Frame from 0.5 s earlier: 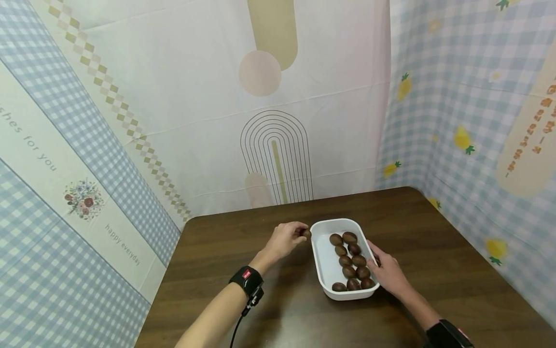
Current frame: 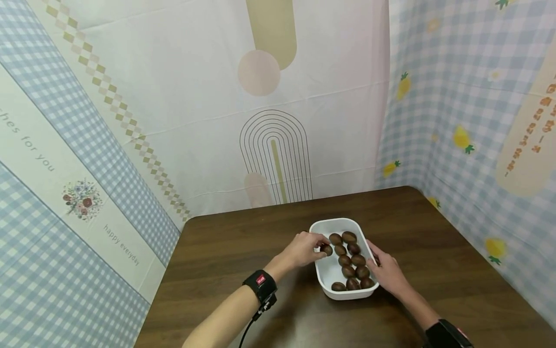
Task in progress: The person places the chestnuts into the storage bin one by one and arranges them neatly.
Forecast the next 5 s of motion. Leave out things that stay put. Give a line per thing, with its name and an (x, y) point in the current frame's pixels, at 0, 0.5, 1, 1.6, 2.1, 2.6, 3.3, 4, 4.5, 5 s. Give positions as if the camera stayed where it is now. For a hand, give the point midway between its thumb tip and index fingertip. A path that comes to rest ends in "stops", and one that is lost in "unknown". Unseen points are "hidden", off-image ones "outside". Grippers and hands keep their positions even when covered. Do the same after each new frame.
brown chestnut: (327, 249) (335, 269) (338, 278) stops
brown chestnut: (302, 234) (302, 234) (302, 234) (302, 234) (302, 234) (303, 235) (299, 230) (318, 234) (332, 256) (333, 266)
left hand: (331, 249) (337, 268) (340, 273) (307, 223) (304, 230) (307, 235) (302, 229) (321, 233) (335, 256) (335, 265)

